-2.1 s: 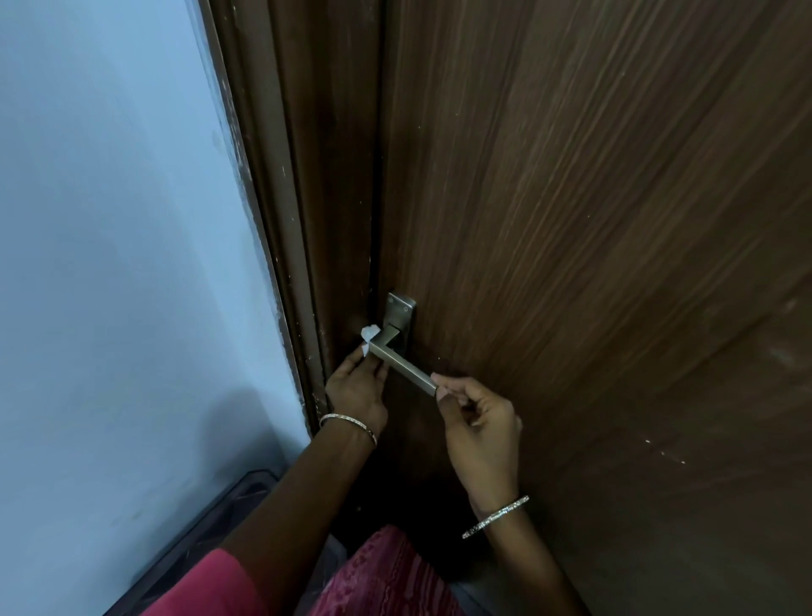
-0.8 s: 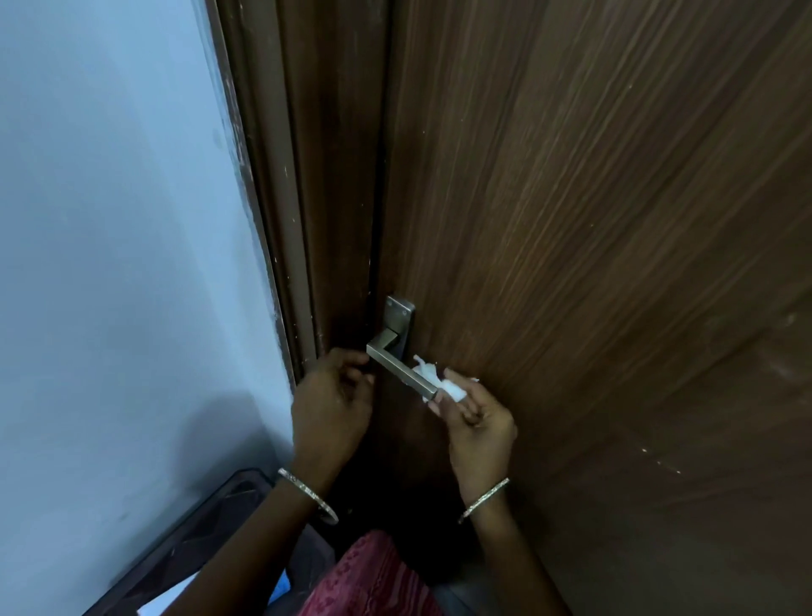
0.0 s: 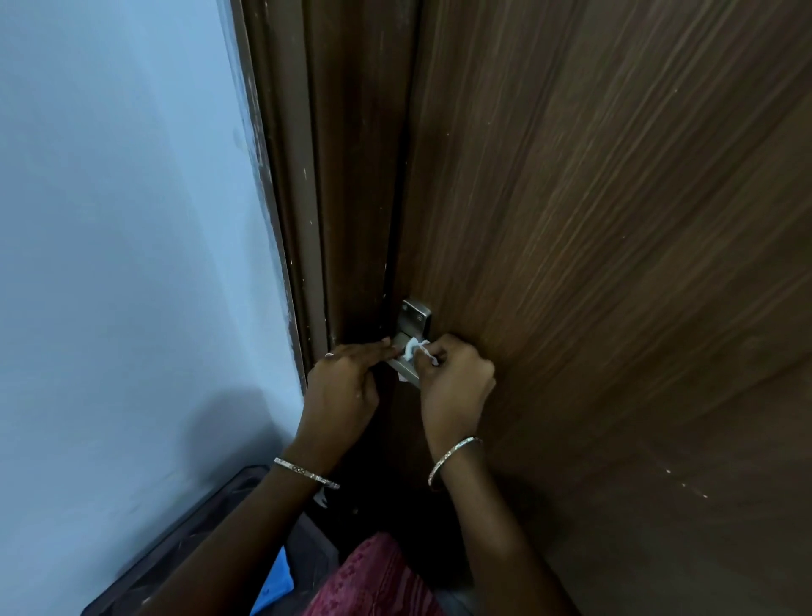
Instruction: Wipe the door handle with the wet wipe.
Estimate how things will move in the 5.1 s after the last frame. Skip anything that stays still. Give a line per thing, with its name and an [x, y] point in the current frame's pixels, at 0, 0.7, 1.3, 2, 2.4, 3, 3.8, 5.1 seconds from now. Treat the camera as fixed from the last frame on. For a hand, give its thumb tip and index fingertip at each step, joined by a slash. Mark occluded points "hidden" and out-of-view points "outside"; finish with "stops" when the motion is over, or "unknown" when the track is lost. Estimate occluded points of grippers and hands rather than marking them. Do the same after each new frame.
white wet wipe: [416, 349] [411, 343] [391, 315] [419, 300] [399, 308] [392, 321] [373, 346] [384, 349]
left hand: [367, 373]/[398, 347] [363, 373]/[395, 349] [365, 350]/[376, 327] [401, 302]/[408, 290] [394, 308]/[397, 296] [382, 325]/[387, 325] [367, 346]/[369, 344] [394, 361]/[390, 344]
right hand: [420, 345]/[424, 350] [418, 334]/[424, 337] [408, 321]/[407, 300] [444, 395]/[437, 379] [442, 396]/[434, 384] [444, 400]/[433, 389] stops

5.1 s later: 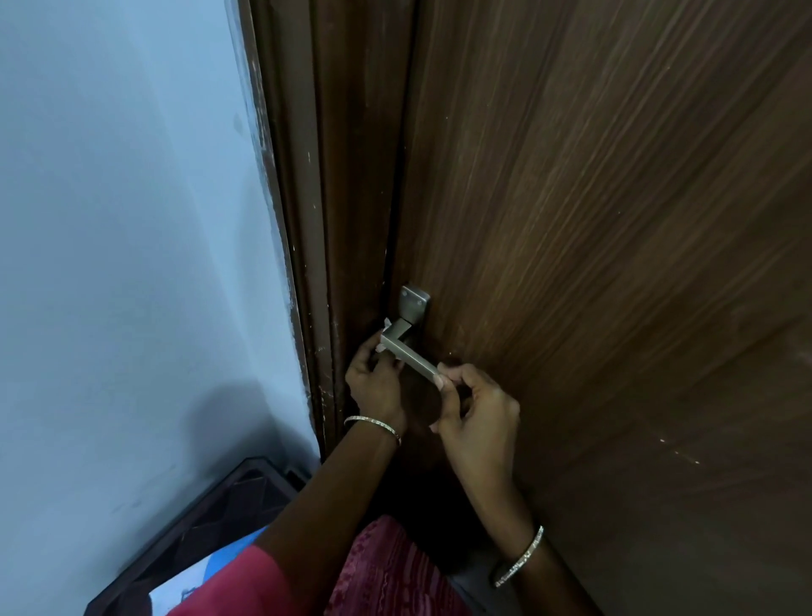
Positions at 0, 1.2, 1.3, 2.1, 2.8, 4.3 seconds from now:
white wet wipe: [384, 335] [418, 346] [421, 346] [402, 350] [396, 310] [437, 363]
left hand: [394, 347]/[390, 330] [413, 349]/[409, 343] [416, 347]/[410, 344] [392, 356]/[392, 346] [379, 326]/[395, 307] [389, 363]/[405, 359]
right hand: [444, 378]/[439, 374] [446, 382]/[439, 377] [446, 382]/[439, 377] [444, 379]/[440, 373] [443, 379]/[439, 376] [465, 370]/[448, 369]

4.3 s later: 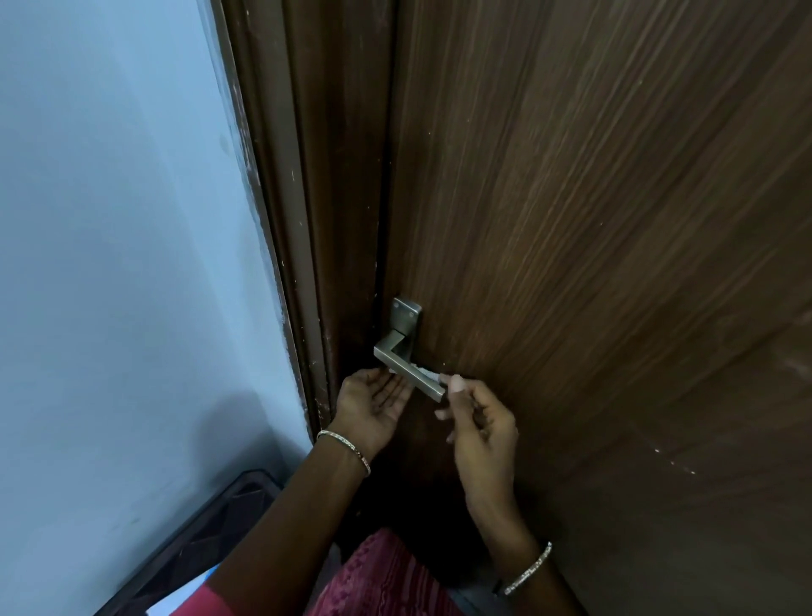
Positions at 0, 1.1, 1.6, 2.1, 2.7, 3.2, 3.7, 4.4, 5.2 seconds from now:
white wet wipe: [429, 375] [417, 337] [409, 329] [400, 321] [392, 345] [380, 333] [367, 349] [426, 387] [446, 379]
left hand: [383, 375]/[399, 371] [402, 343]/[389, 354] [400, 345]/[385, 354] [395, 347]/[385, 355] [388, 354]/[393, 329] [393, 321]/[390, 338] [379, 342]/[377, 354] [432, 389]/[427, 399] [364, 361]/[373, 333]
right hand: [457, 381]/[441, 381] [438, 333]/[406, 335] unknown

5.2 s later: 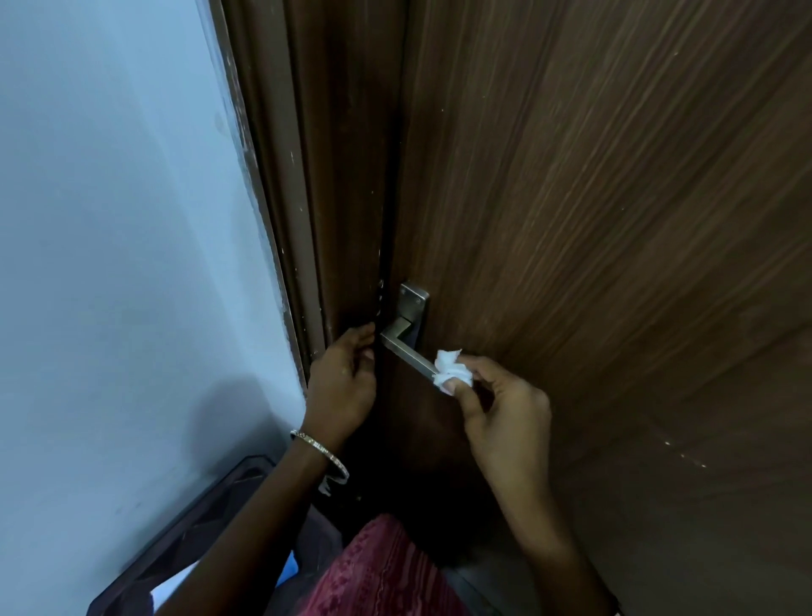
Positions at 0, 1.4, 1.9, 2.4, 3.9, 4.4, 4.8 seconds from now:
white wet wipe: [450, 371] [444, 371] [393, 361] [422, 373] [370, 340] [408, 352] [441, 364]
left hand: [366, 351]/[376, 322] [355, 369]/[381, 321] [381, 359]/[393, 330] [359, 371]/[392, 327] [347, 380]/[362, 340] [341, 386]/[353, 344] [353, 381]/[368, 349]
right hand: [455, 381]/[452, 359] [449, 377]/[445, 366] [390, 374]/[377, 361] [419, 384]/[410, 367] [383, 354]/[375, 340] [366, 361]/[364, 355] [457, 378]/[440, 359]

